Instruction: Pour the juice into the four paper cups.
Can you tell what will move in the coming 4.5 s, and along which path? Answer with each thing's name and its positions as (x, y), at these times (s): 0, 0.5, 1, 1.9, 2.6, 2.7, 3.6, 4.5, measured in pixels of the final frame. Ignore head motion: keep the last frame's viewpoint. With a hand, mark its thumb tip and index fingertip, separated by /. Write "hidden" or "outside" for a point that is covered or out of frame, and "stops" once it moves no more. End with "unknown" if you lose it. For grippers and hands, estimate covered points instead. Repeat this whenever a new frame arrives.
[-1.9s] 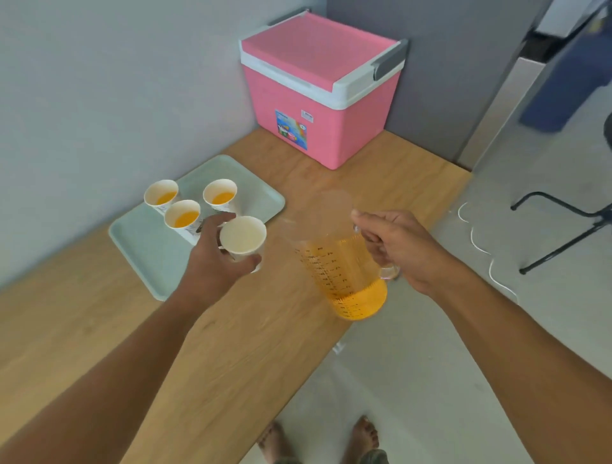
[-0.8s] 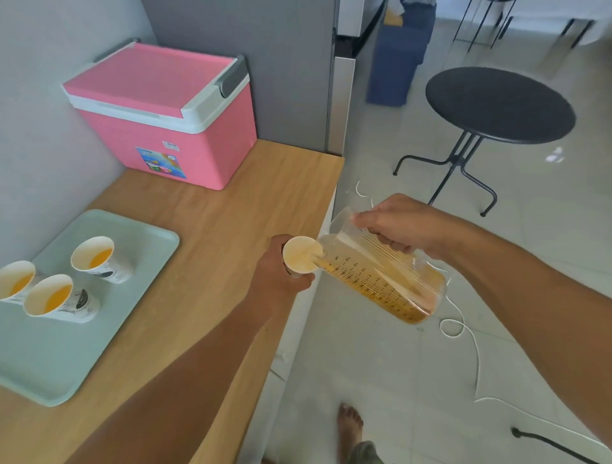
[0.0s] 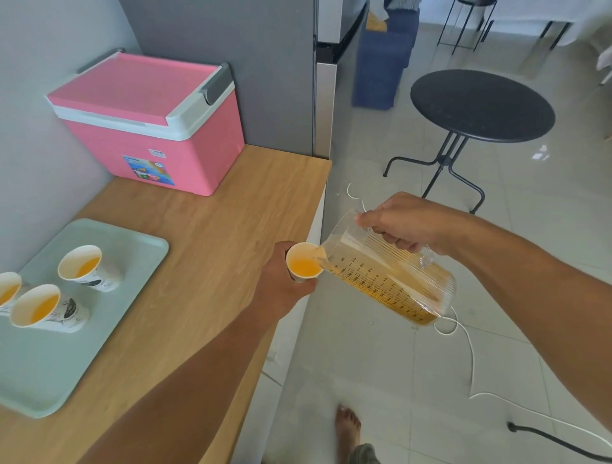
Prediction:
clear measuring jug: (387, 270) (356, 272) (267, 290) (121, 295) (124, 267) (123, 265) (126, 268) (234, 214)
white paper cup: (305, 262) (276, 265) (206, 293) (42, 288) (23, 241) (34, 247) (49, 258) (48, 259)
left hand: (320, 280)/(301, 246) (293, 279)/(270, 250) (225, 309)/(194, 282) (59, 300)/(16, 265) (38, 255)/(6, 225) (46, 262)/(18, 232) (60, 277)/(38, 239) (232, 265)/(213, 229)
right hand: (352, 222)/(378, 234) (321, 226)/(346, 232) (227, 246)/(254, 246) (137, 238)/(173, 252) (151, 224)/(177, 241) (151, 225)/(178, 240) (157, 231)/(183, 249) (257, 181)/(283, 202)

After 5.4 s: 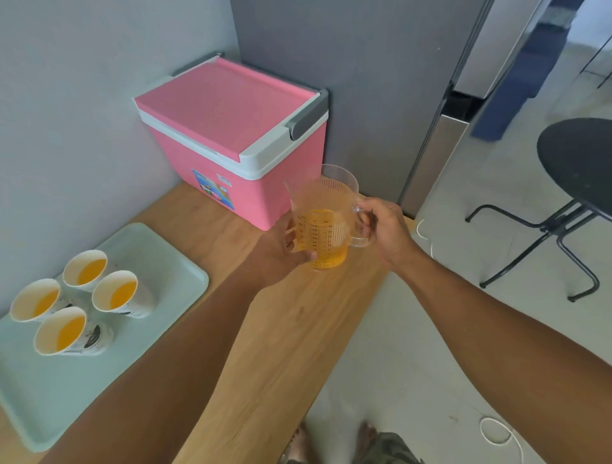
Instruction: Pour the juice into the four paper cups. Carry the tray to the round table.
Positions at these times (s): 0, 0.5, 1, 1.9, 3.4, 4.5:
clear measuring jug: (324, 218) (324, 198) stops
left hand: (317, 258)/(305, 216) (325, 231)/(302, 198) (331, 226)/(304, 200) (194, 359)/(184, 353) (98, 328)/(48, 340) outside/(21, 297)
right hand: (359, 201)/(368, 224) (358, 175)/(370, 193) (357, 168)/(371, 183) (336, 246)/(339, 255) (110, 317)/(126, 285) (100, 252)/(97, 261)

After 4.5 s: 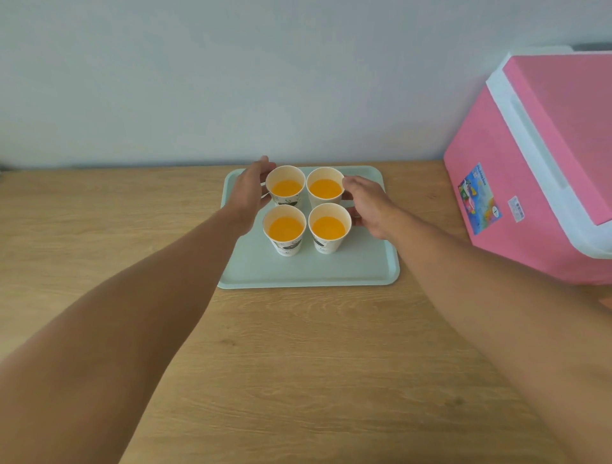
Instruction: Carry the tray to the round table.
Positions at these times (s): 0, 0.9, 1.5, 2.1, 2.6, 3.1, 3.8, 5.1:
pale green tray: (307, 228) (307, 228) (306, 233) (322, 279) (383, 361) outside outside outside
white paper cup: (325, 188) (326, 186) (327, 189) (359, 233) (435, 320) outside outside hidden
white paper cup: (286, 187) (286, 188) (286, 190) (313, 226) (386, 298) (530, 460) outside hidden
white paper cup: (285, 230) (285, 230) (285, 234) (299, 275) (357, 349) outside outside outside
white paper cup: (329, 228) (329, 228) (329, 232) (350, 284) (410, 374) outside outside outside
left hand: (264, 161)/(278, 170) (218, 217)/(209, 212) (219, 240)/(223, 223) (229, 260)/(237, 241) (286, 305)/(298, 286) (387, 400)/(402, 377) outside outside
right hand: (346, 180)/(335, 183) (390, 219)/(394, 213) (384, 233)/(380, 210) (413, 304)/(416, 273) (485, 430)/(502, 390) outside outside unknown

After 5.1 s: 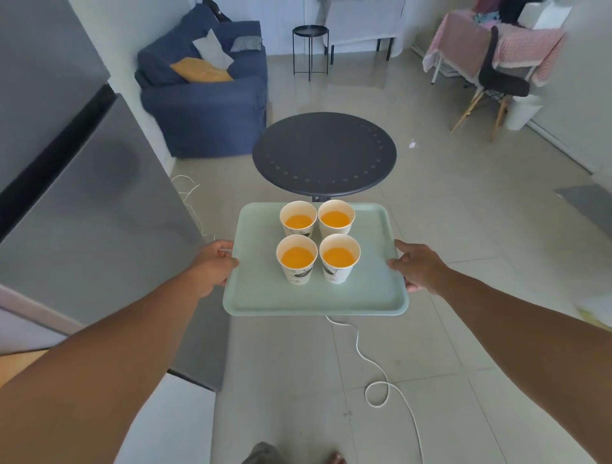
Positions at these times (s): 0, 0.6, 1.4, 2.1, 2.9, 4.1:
pale green tray: (316, 258) (314, 195) (323, 145) (322, 132) (326, 139) (323, 142)
white paper cup: (336, 218) (332, 165) (337, 121) (335, 115) (337, 125) (335, 130)
white paper cup: (298, 219) (302, 162) (314, 119) (315, 111) (320, 120) (318, 126)
white paper cup: (297, 258) (300, 196) (312, 147) (313, 136) (317, 144) (314, 148)
white paper cup: (338, 257) (333, 195) (337, 145) (335, 134) (337, 143) (334, 148)
left hand: (235, 263)/(238, 248) (250, 195)/(253, 186) (274, 145)/(276, 139) (281, 134)/(283, 127) (287, 140)/(290, 135) (287, 143)/(288, 140)
right hand: (389, 262)/(393, 239) (372, 199)/(378, 186) (369, 147)/(366, 141) (362, 135)/(361, 131) (361, 143)/(360, 141) (358, 148)/(360, 145)

